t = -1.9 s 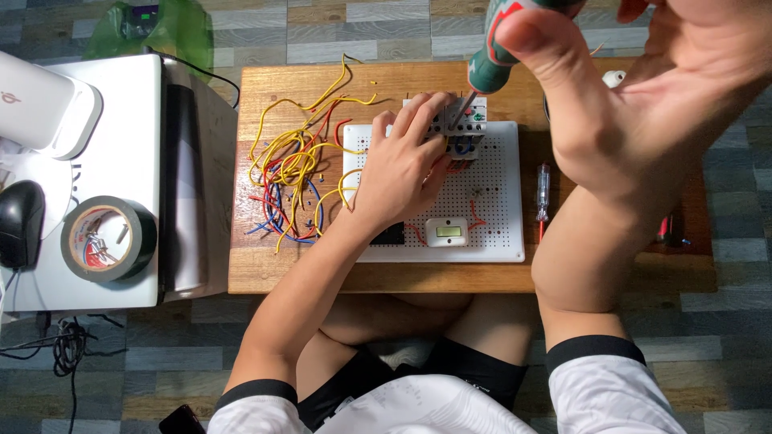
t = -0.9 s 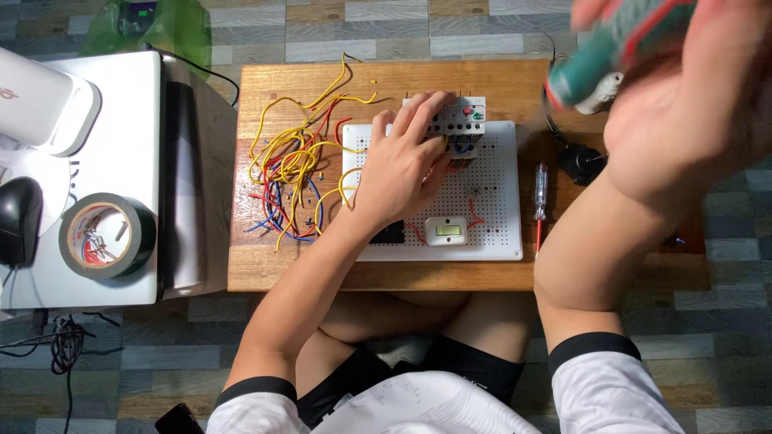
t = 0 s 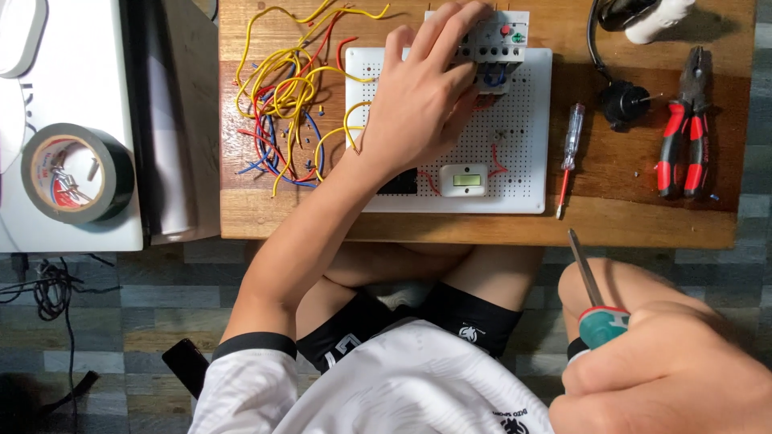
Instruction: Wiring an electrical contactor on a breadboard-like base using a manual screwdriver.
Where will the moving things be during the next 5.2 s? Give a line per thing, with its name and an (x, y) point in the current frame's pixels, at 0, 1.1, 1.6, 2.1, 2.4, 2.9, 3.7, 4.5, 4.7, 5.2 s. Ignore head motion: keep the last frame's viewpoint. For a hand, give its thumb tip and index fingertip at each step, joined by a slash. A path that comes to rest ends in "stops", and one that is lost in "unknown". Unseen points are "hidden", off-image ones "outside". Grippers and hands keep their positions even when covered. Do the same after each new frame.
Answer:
green and red handled screwdriver: (600, 319) hidden hidden (551, 303) (515, 234) (404, 147) (352, 104) (334, 108) (341, 109) (338, 116)
yellow contactor lead wire (shorter): (350, 121) (414, 137) (421, 144) (424, 143) (418, 143) (354, 191) (417, 124) (344, 173) (347, 172) (350, 168)
yellow contactor lead wire (longer): (328, 135) (414, 140) (414, 153) (385, 157) (492, 145) stops
left hand: (476, 97)/(462, 92) (400, 167)/(371, 174) (378, 161)/(368, 167) (378, 171)/(376, 166) (370, 196)/(374, 181) (358, 186)/(361, 175) (354, 201)/(349, 158) (356, 187)/(362, 154) (358, 186)/(353, 159) (358, 179)/(345, 165)

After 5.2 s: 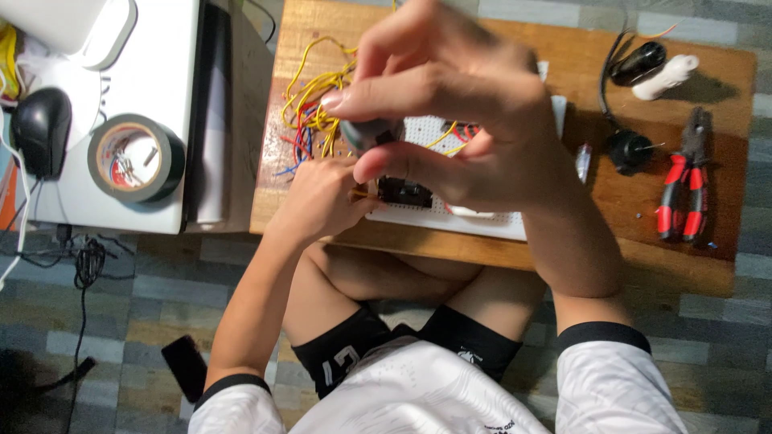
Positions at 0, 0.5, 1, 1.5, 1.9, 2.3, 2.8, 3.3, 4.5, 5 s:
green and red handled screwdriver: (370, 133) (367, 138) (368, 134) (379, 148) (380, 135) (389, 151) (389, 141) (388, 152) (399, 169) (401, 160)
yellow contactor lead wire (shorter): (362, 194) (363, 192) (367, 190) (366, 186) (367, 191) (372, 195) (372, 195) (437, 141) hidden (381, 163)
yellow contactor lead wire (longer): (458, 149) (458, 149) (458, 149) (458, 149) (458, 149) (458, 149) (458, 149) (458, 149) (360, 153) (364, 156)
left hand: (369, 203)/(358, 190) (372, 199)/(365, 180) (374, 196)/(370, 172) (374, 194)/(361, 179) (375, 194)/(375, 172) (386, 198)/(369, 185) (383, 198)/(377, 177) (365, 172)/(363, 176) (371, 181)/(373, 176) (374, 180)/(376, 172)
right hand: (345, 174)/(340, 108) (361, 167)/(341, 115) (371, 158)/(342, 109) (368, 191)/(344, 131) (394, 154)/(355, 101) (397, 171)/(366, 133) (380, 189)/(352, 122) (388, 170)/(363, 131) (389, 189)/(382, 154) (381, 202)/(383, 168)

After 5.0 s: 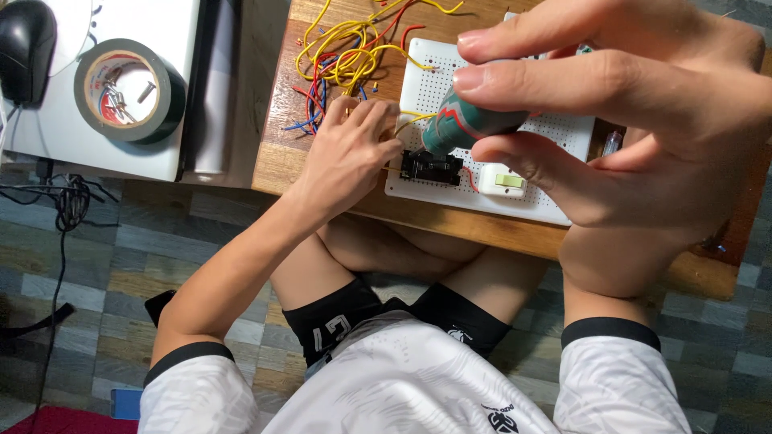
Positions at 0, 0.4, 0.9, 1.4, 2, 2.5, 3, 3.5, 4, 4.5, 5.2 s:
green and red handled screwdriver: (458, 121) (456, 126) (457, 119) (466, 119) (456, 108) (457, 106) (461, 112) (461, 117) (453, 127) (452, 127) (451, 141)
yellow contactor lead wire (longer): (410, 115) (400, 113) (398, 115) (410, 112) (411, 73) (402, 78) (405, 91) (405, 92) (417, 94) (427, 95) (400, 101)
left hand: (389, 152)/(392, 143) (385, 163)/(384, 158) (386, 165)/(390, 157) (385, 165)/(389, 153) (391, 178)/(398, 155) (405, 202)/(404, 147) (414, 209)/(405, 156) (388, 192)/(398, 159) (386, 173)/(397, 154) (391, 177)/(397, 157) (388, 175)/(396, 148)
right hand: (426, 170)/(438, 128) (433, 173)/(448, 127) (443, 158)/(467, 106) (443, 163)/(474, 109) (412, 150)/(438, 94) (417, 164)/(436, 113) (426, 168)/(446, 120) (430, 171)/(444, 125) (429, 165)/(440, 122) (442, 166)/(448, 125) (463, 165)/(448, 138)

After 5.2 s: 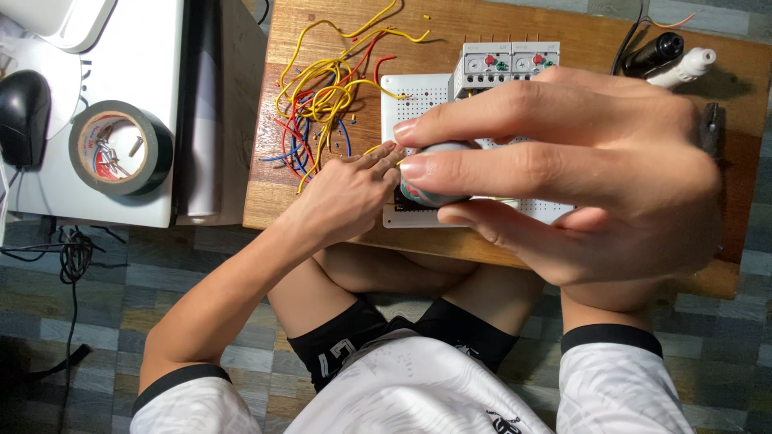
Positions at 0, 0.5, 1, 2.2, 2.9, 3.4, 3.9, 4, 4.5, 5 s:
green and red handled screwdriver: (428, 183) (442, 189) (441, 174) (443, 181) (447, 181) (443, 166) (435, 173) (436, 183) (446, 166) (428, 171)
white perforated board with contactors and switches: (478, 151) (478, 151) (478, 151) (494, 147) (490, 146) stops
left hand: (383, 191)/(389, 164) (384, 190)/(386, 166) (375, 192)/(391, 160) (375, 190)/(373, 179) (378, 181)/(387, 158) (385, 183)/(393, 153) (384, 184)/(393, 154) (384, 184)/(394, 151) (384, 184)/(393, 153) (379, 182)/(387, 156)
right hand: (444, 203)/(424, 184) (416, 227)/(403, 151) (470, 206)/(409, 179) (412, 230)/(410, 161) (431, 218)/(428, 183) (410, 217)/(425, 136) (442, 201)/(423, 150) (430, 203)/(426, 163) (412, 212)/(431, 149) (435, 194)/(407, 143)

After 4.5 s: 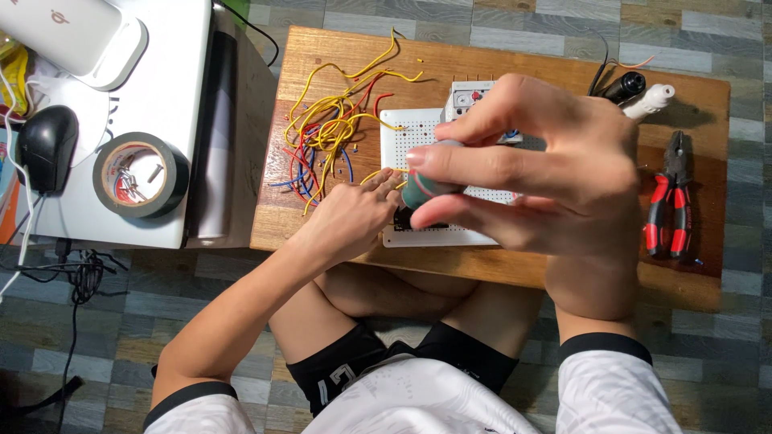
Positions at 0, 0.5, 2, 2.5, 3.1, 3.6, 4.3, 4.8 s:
right hand: (402, 222)/(414, 170) (419, 207)/(396, 166) (404, 234)/(415, 169) (406, 226)/(419, 161) (434, 185)/(410, 178) (414, 212)/(410, 181) (399, 214)/(408, 166) (419, 213)/(431, 173)

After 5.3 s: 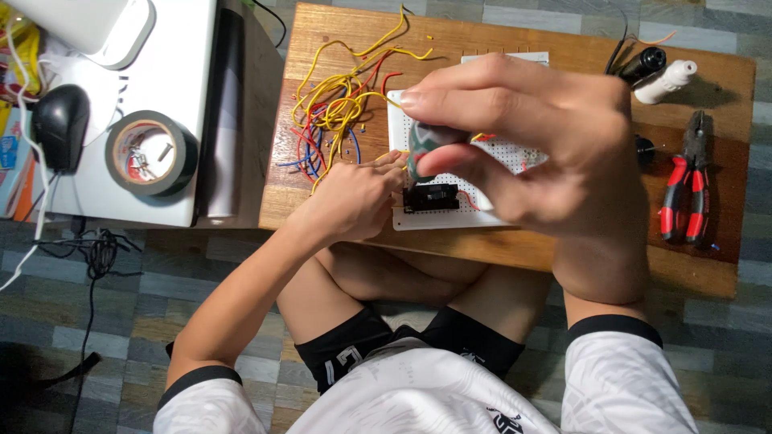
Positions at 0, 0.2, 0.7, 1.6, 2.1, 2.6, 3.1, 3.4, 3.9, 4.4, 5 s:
green and red handled screwdriver: (428, 142) (424, 148) (430, 162) (429, 201) (427, 188) (444, 175) (431, 179) (433, 174) (431, 167) (427, 172) (424, 176)
white perforated board with contactors and switches: (475, 156) (475, 156) (474, 170) (472, 196) stops
left hand: (387, 200)/(396, 183) (405, 219)/(400, 172) (424, 219)/(410, 184) (420, 224)/(410, 192) stops
right hand: (406, 170)/(410, 116) (439, 160)/(407, 118) (430, 186)/(422, 135) (422, 235)/(433, 184) (410, 210)/(425, 162) (446, 207)/(449, 149) (413, 200)/(430, 153) (427, 199)/(430, 140) (408, 185)/(429, 137) (407, 183)/(427, 137) (405, 187)/(421, 137)

